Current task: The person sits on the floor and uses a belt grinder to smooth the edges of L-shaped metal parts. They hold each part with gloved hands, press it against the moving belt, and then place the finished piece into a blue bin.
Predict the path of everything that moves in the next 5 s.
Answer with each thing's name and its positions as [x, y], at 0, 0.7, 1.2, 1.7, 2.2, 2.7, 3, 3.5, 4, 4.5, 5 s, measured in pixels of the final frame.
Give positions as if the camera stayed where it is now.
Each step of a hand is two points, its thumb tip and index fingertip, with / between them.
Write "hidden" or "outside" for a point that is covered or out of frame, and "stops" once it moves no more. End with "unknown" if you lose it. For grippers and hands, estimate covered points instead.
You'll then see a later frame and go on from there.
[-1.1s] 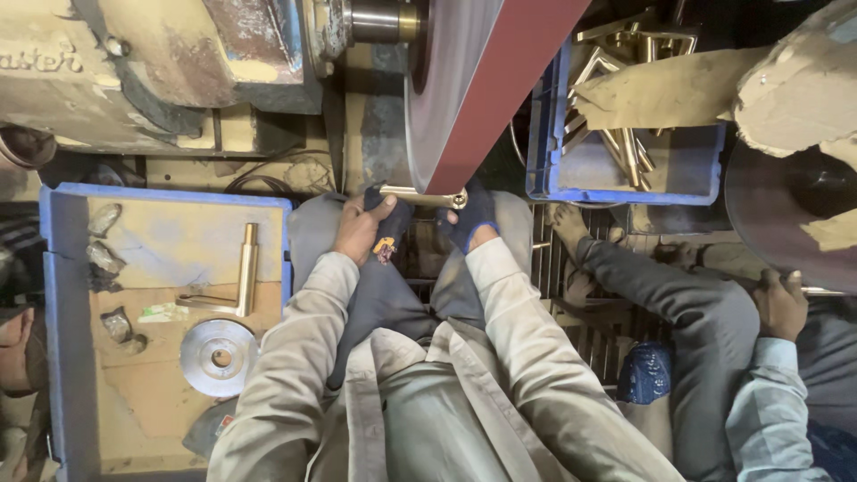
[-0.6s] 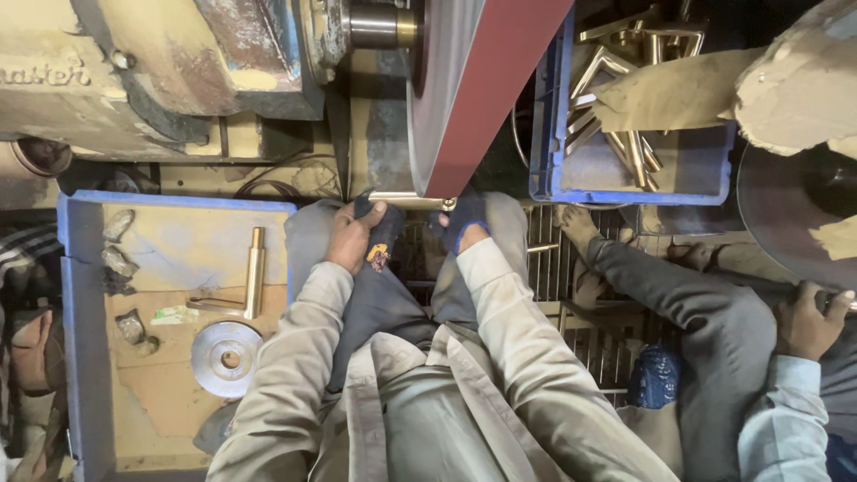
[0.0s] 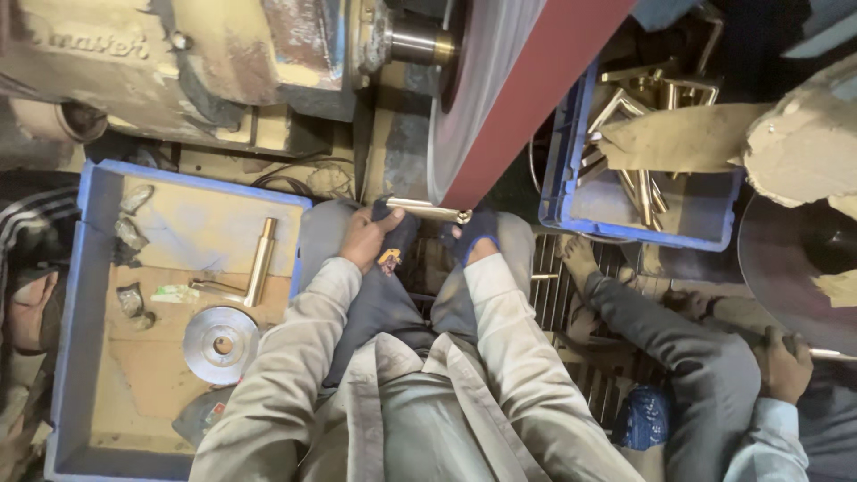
L-shaped brass handle: [433, 212] [462, 217] [471, 243] [438, 302] [448, 285] [447, 283] [448, 281] [455, 256] [457, 229] [456, 220] [451, 238]
dark cloth pad with orange patch: [395, 238] [420, 237] [417, 243] [390, 257] [415, 249] [415, 248] [417, 248] [418, 242] [420, 238] [421, 233] [414, 251]
left hand: [400, 212]/[404, 214] [429, 214]/[433, 212] [429, 222]/[435, 217] [406, 245]/[416, 234] [428, 229]/[436, 228] [430, 225]/[435, 225] [427, 218]/[426, 217] [421, 212]/[430, 216] [419, 205]/[431, 209] [419, 206]/[430, 207] [415, 221]/[423, 229]
right hand: [452, 226]/[458, 206] [493, 200]/[483, 203] [505, 227]/[495, 234] [473, 302]/[450, 306] [474, 292]/[458, 287] [471, 286]/[458, 281] [471, 283]/[459, 282] [482, 251]/[467, 249] [481, 217]/[464, 218] [464, 212]/[464, 196] [473, 225]/[462, 233]

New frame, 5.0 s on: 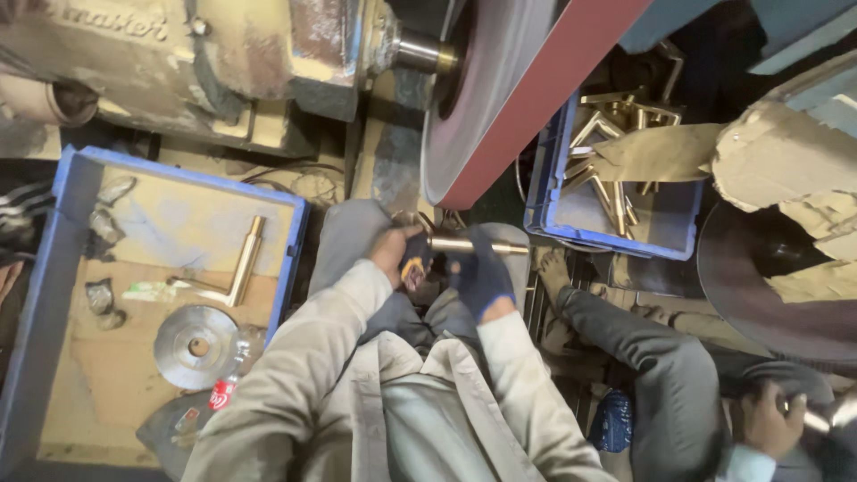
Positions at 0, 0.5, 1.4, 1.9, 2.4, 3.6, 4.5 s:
L-shaped brass handle: [453, 245] [452, 322] [465, 324] [465, 255] [459, 243] [330, 249] [298, 279]
dark cloth pad with orange patch: [415, 257] [404, 310] [407, 299] [419, 243] [419, 241] [309, 281] [278, 256]
left hand: [417, 228]/[424, 236] [414, 301]/[427, 282] [412, 275]/[417, 268] [423, 218]/[428, 222] [422, 214]/[430, 214] [301, 247]/[310, 234] [294, 204]/[298, 204]
right hand: [477, 233]/[466, 240] [488, 317]/[466, 313] [512, 312]/[482, 314] [503, 247]/[475, 248] [492, 231]/[468, 240] [358, 292]/[355, 272] [459, 275]/[450, 266]

